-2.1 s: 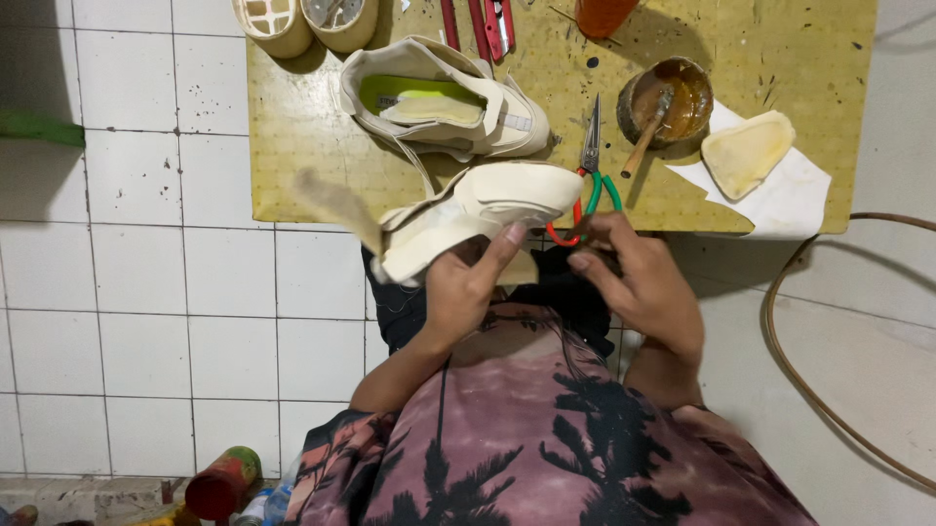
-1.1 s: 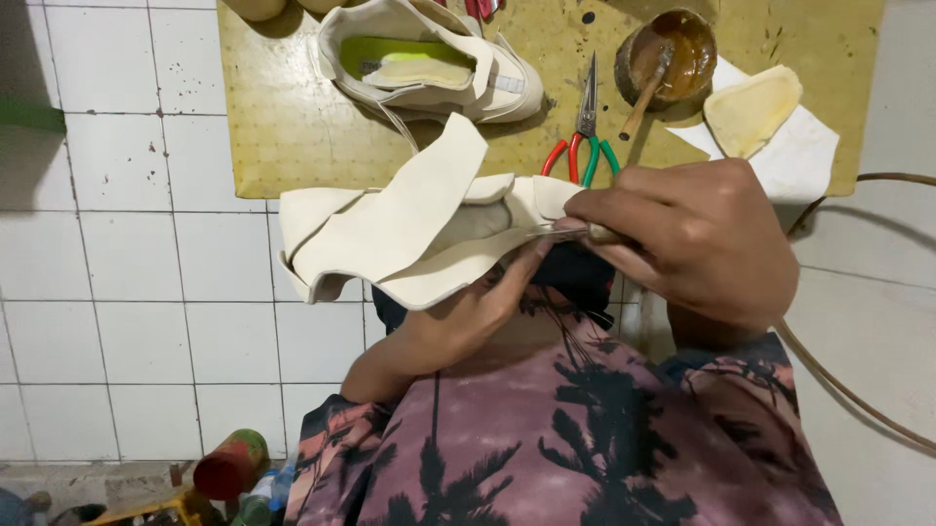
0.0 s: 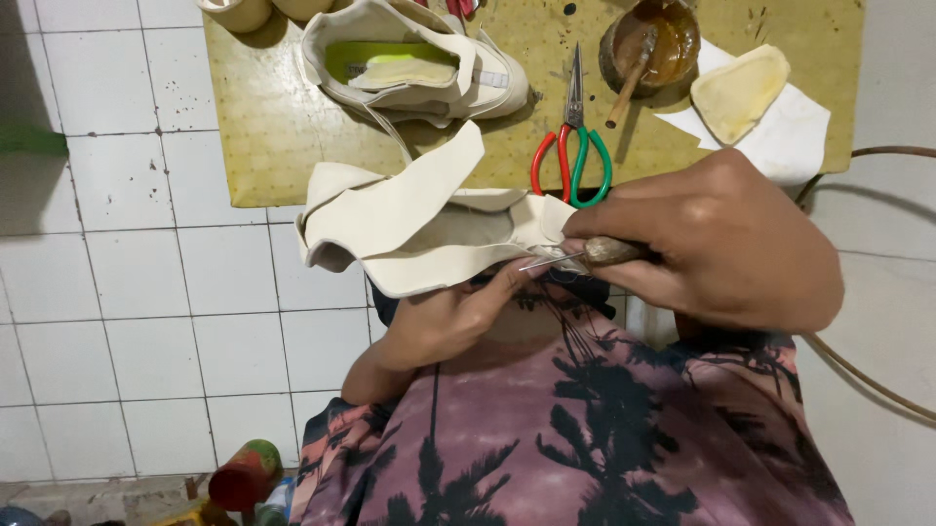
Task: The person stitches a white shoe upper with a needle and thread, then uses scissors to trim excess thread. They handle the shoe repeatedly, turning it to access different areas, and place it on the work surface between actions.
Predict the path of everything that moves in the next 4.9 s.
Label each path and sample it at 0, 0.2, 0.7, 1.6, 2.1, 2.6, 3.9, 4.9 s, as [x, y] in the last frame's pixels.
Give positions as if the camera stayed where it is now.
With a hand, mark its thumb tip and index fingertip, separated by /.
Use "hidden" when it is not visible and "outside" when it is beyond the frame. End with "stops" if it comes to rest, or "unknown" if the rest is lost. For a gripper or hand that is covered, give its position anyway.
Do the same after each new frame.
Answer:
white shoe upper with lime insole: [436, 228] [433, 233] [421, 252] [435, 247] [432, 239] [432, 225] [459, 213] [454, 219]
wooden-handled stitching awl: [600, 251] [596, 251] [571, 262] [596, 268] [591, 268] [616, 230] [607, 249] [602, 245]
left hand: [538, 274]/[531, 245] [534, 280]/[539, 250] [493, 282]/[527, 257] [528, 282]/[541, 257] [496, 249]/[533, 237] [516, 238]/[510, 218] [506, 252]/[535, 215] [489, 262]/[534, 223]
right hand: [595, 260]/[579, 247] [601, 258]/[581, 244] [574, 274]/[568, 241] [567, 279]/[570, 247] [553, 263]/[554, 230] [541, 246]/[558, 192] [551, 215]/[551, 204] [550, 208]/[548, 209]

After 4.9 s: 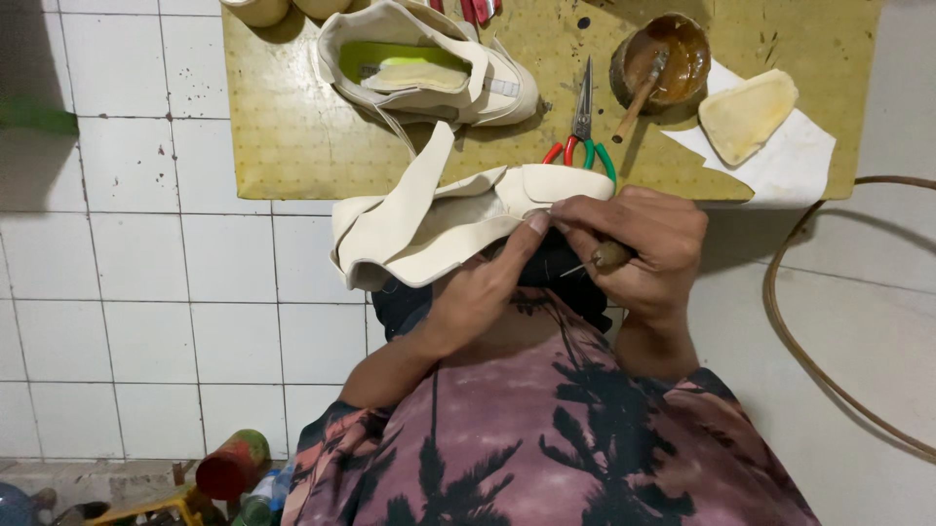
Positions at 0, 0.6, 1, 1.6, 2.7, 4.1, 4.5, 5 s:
white shoe upper with lime insole: [461, 222] [459, 220] [472, 212] [495, 205] [498, 222] [519, 215] [507, 203] [499, 195]
wooden-handled stitching awl: [605, 257] [607, 256] [618, 238] [618, 225] [637, 231] hidden hidden hidden
left hand: [492, 266]/[539, 231] [516, 254]/[529, 216] [528, 212]/[519, 199] [528, 184]/[538, 183] [555, 226]/[561, 208] [535, 227]/[546, 224] [500, 204]/[524, 197] [404, 222]/[509, 226]
right hand: [557, 218]/[554, 219] [557, 222]/[558, 215] [560, 224]/[581, 172] [563, 210]/[584, 162] [587, 211]/[595, 172] [611, 186]/[598, 145] [559, 176]/[570, 162] [581, 181]/[595, 136]

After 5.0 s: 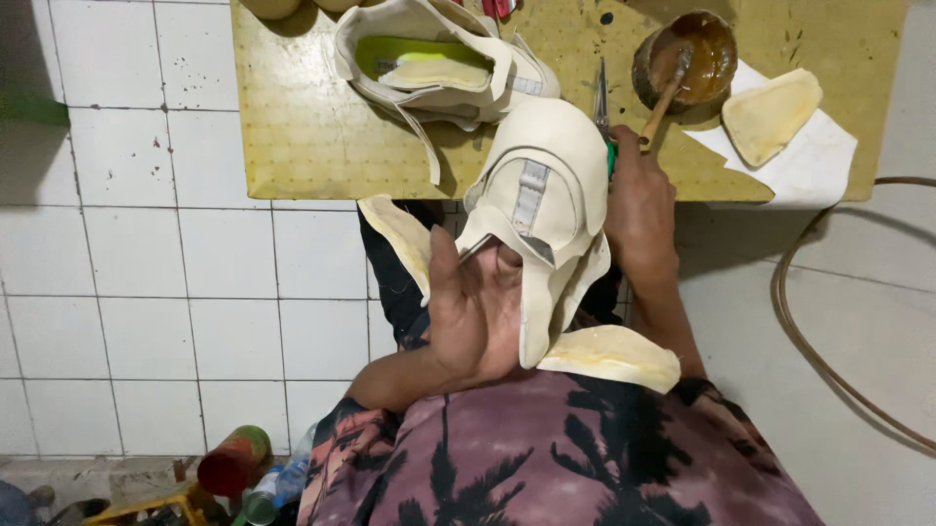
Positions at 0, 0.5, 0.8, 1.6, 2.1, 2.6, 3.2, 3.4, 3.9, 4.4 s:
white shoe upper with lime insole: [532, 207] [517, 206] [524, 201] [542, 223] [535, 232] [526, 234] [529, 228] [527, 232] stops
scissors with red and green handles: [604, 126] [600, 226] [646, 269] [638, 311] [643, 313] [645, 312] [642, 309] [645, 313] [651, 311] [656, 312]
wooden-handled stitching awl: hidden hidden hidden hidden hidden hidden [656, 322] [662, 323] [670, 319] [676, 321]
left hand: [433, 233]/[543, 240] [407, 245]/[535, 238] [408, 238]/[545, 231] [423, 288]/[573, 266] [424, 310]/[548, 278] [438, 326]/[528, 282] [466, 326]/[554, 285] [465, 315]/[550, 299] [468, 328]/[557, 278] [469, 327]/[544, 288]
right hand: [602, 187]/[616, 141] [591, 239]/[611, 180] [661, 300]/[604, 259] [688, 381]/[595, 333] [676, 379]/[605, 325] [655, 382]/[601, 312] [642, 384]/[604, 307] [643, 384]/[607, 306] [642, 375]/[613, 301] [634, 374]/[620, 307]

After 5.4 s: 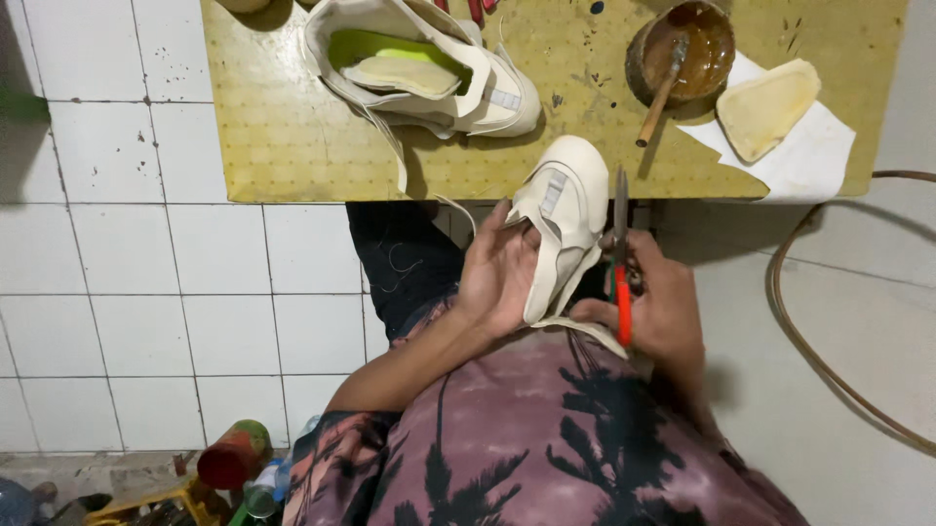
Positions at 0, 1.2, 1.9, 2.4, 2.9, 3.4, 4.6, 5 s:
white shoe upper with lime insole: [559, 219] [590, 154] [595, 111] stops
white shoe upper with padded tongue: [421, 70] [421, 70] [430, 85] [456, 108] [540, 210] [531, 239] [500, 211] [502, 211]
scissors with red and green handles: [622, 266] [656, 207] [647, 206] [658, 200] [710, 232] [661, 186] [605, 319] [606, 319]
left hand: [504, 208]/[548, 217] [451, 126]/[433, 90] [471, 76]/[469, 94] [455, 99]/[462, 105] [461, 257]/[501, 227] [490, 297]/[530, 264] [380, 282]/[506, 246] [375, 286]/[512, 246]
right hand: [574, 320]/[609, 258] [584, 238]/[644, 189] [612, 225]/[643, 193] [623, 220]/[662, 189] [634, 249]/[692, 215] [611, 206]/[628, 171] [615, 399]/[575, 321] [616, 389]/[576, 321]

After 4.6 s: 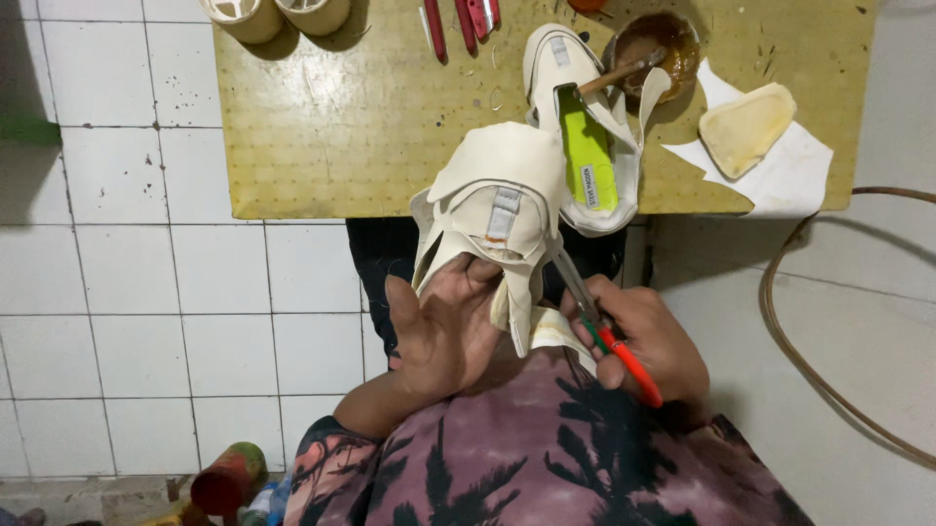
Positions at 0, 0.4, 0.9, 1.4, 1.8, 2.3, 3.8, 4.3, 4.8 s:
white shoe upper with padded tongue: [494, 219] [496, 219] [495, 221] [495, 227] [493, 229] [488, 235] [496, 242] [495, 231] [523, 259]
scissors with red and green handles: [597, 324] [598, 324] [597, 320] [601, 321] [608, 322] [621, 317] [627, 319] [614, 312] [709, 226]
left hand: [381, 288]/[501, 254] [376, 292]/[507, 254] [408, 308]/[501, 258] [446, 331]/[511, 264] [466, 347]/[523, 265] [476, 337]/[512, 261] [400, 289]/[493, 269] [393, 267]/[522, 257] [501, 294]/[532, 300]
right hand: [608, 400]/[569, 328] [608, 391]/[570, 328] [592, 382]/[569, 319] [602, 381]/[569, 320] [600, 386]/[577, 314] [611, 375]/[590, 306] [632, 368]/[585, 314] [612, 358]/[575, 303] [617, 260]/[690, 209]

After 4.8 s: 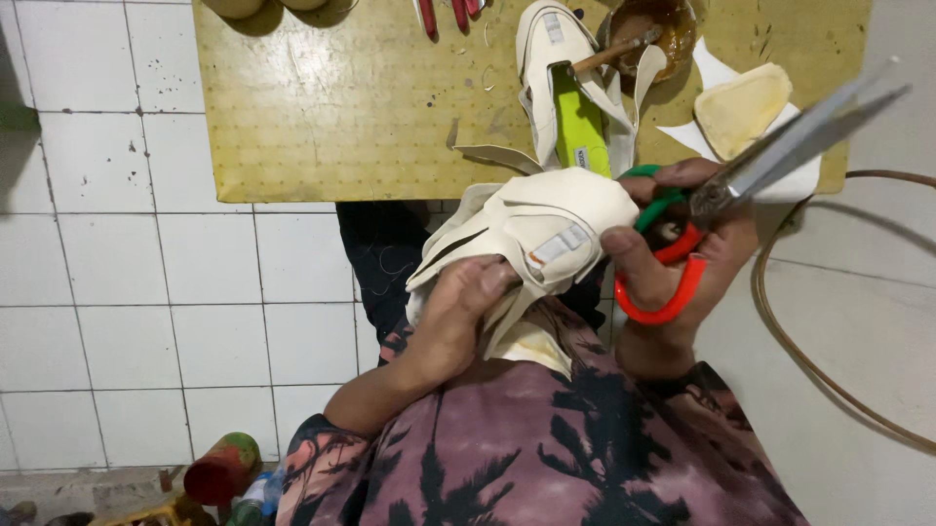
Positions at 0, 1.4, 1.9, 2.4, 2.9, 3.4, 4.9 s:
white shoe upper with padded tongue: [519, 241] [508, 211] [478, 213] [464, 219] [467, 230] [448, 239] [406, 117]
scissors with red and green handles: [709, 205] [632, 187] [592, 296] [589, 303] [663, 219] [638, 199] [486, 203]
left hand: [497, 277]/[528, 285] [444, 226]/[533, 234] [476, 249]/[527, 244] [511, 240]/[530, 234] [544, 270]/[518, 292] [536, 270]/[492, 321] [423, 204]/[399, 189]
right hand: [616, 240]/[690, 187] [608, 239]/[603, 179] [604, 347]/[554, 302] [603, 347]/[550, 308] [587, 246]/[633, 216] [576, 245]/[598, 214] [465, 231]/[474, 206]

